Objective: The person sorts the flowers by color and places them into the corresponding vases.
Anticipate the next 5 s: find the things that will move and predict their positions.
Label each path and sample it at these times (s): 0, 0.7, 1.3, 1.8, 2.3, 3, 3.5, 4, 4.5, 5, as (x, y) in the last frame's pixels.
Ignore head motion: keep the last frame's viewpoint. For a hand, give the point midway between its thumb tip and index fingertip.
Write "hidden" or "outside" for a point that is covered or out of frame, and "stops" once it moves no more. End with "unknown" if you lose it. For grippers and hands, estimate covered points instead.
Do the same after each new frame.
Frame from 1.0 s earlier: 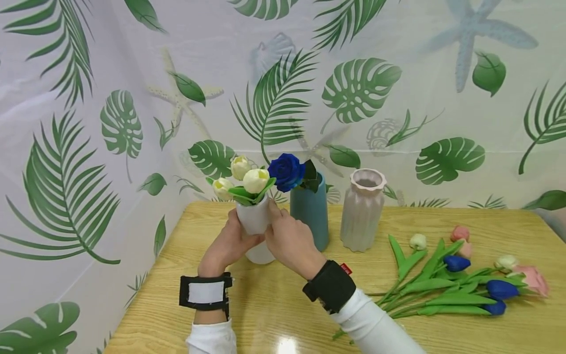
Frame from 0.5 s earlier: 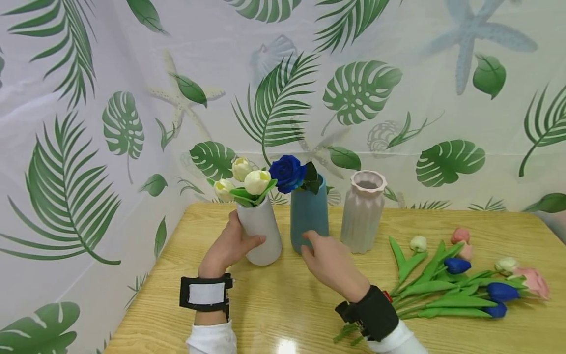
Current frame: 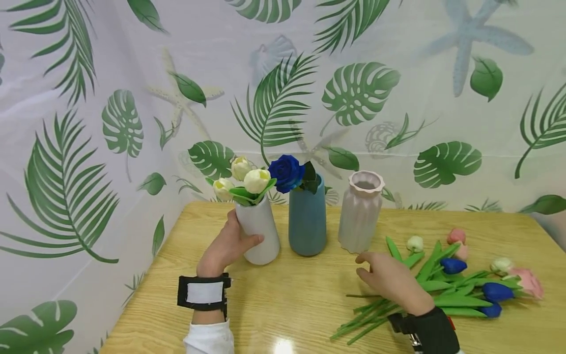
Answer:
white tulip: (403, 265) (403, 265) (397, 266) (395, 266) (389, 251) (399, 250) (391, 245) (393, 235) (412, 230) (431, 245)
right hand: (357, 262) (370, 286) (376, 293) (373, 286) (366, 244) (379, 237) (374, 233) (373, 230) (377, 230) (369, 226)

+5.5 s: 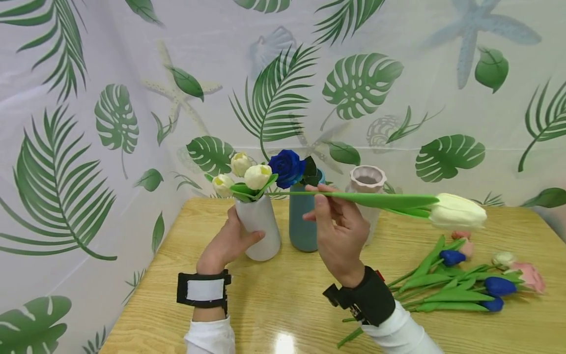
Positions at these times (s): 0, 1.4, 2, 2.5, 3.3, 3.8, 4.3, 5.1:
white tulip: (385, 201) (264, 180) stops
right hand: (323, 190) (283, 234) (302, 264) (324, 263) (354, 287) (354, 281) (364, 282) (363, 278)

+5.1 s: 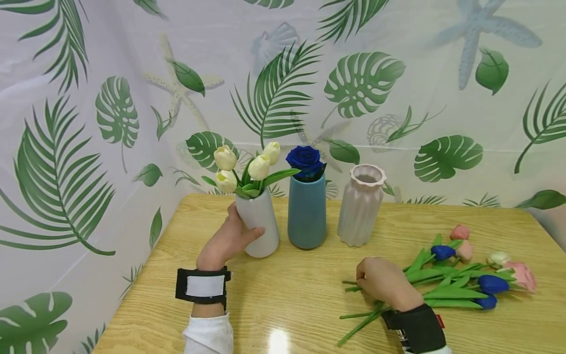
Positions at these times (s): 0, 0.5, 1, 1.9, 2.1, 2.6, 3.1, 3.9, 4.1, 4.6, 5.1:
blue tulip: (413, 272) (413, 272) (413, 272) (409, 273) (401, 271) (402, 273) (380, 246) (374, 251) (377, 247) (398, 245) (437, 253)
right hand: (360, 276) (360, 273) (356, 266) (369, 294) (367, 292) (362, 280) (361, 225) (360, 233) (359, 230) (367, 227) (375, 222)

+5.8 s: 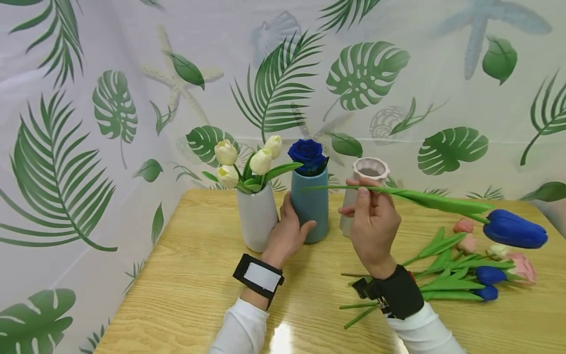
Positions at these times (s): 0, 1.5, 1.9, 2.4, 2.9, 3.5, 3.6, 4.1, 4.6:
blue tulip: (429, 200) (308, 172) stops
white tulip: (446, 264) (446, 264) (446, 264) (446, 264) (446, 264) (446, 264) (446, 264) (431, 253) (430, 255)
pink rose: (456, 270) (456, 270) (456, 270) (456, 270) (444, 264) (441, 265) (444, 271) stops
right hand: (360, 183) (331, 192) (346, 250) (370, 272) (358, 252) (353, 263) (353, 264) (356, 249) (369, 236)

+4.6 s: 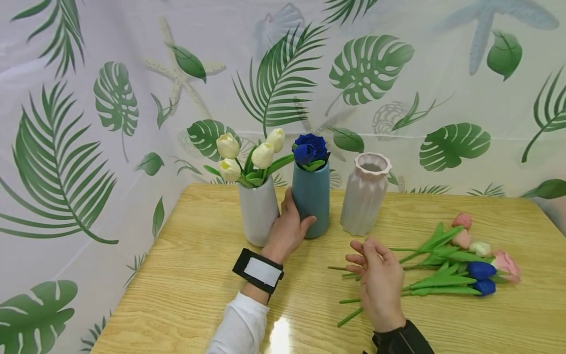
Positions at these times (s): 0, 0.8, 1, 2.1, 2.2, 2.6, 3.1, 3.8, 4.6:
white tulip: (431, 251) (431, 254) (429, 251) (452, 230) (458, 229) (449, 221) (458, 244) (442, 220) (335, 160)
left hand: (308, 199) (308, 199) (308, 199) (308, 199) (308, 199) (308, 199) (303, 214) (259, 204) (262, 203)
right hand: (370, 232) (379, 238) (380, 238) (386, 229) (385, 230) (385, 235) (383, 235) (362, 201) (287, 171)

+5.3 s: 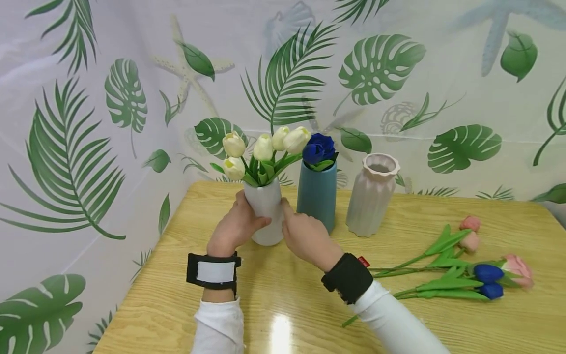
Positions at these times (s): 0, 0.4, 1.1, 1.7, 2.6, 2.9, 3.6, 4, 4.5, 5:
pink rose: (451, 269) (451, 269) (451, 271) (450, 252) (455, 247) (459, 237) (460, 219) (461, 216) (498, 239) (500, 244)
left hand: (268, 201) (267, 201) (268, 201) (269, 201) (268, 201) (269, 201) (267, 206) (291, 235) (337, 232) (359, 217)
right hand: (291, 209) (324, 245) (370, 268) (378, 223) (398, 227) (396, 225) (382, 228) (390, 227) (412, 223) (443, 195)

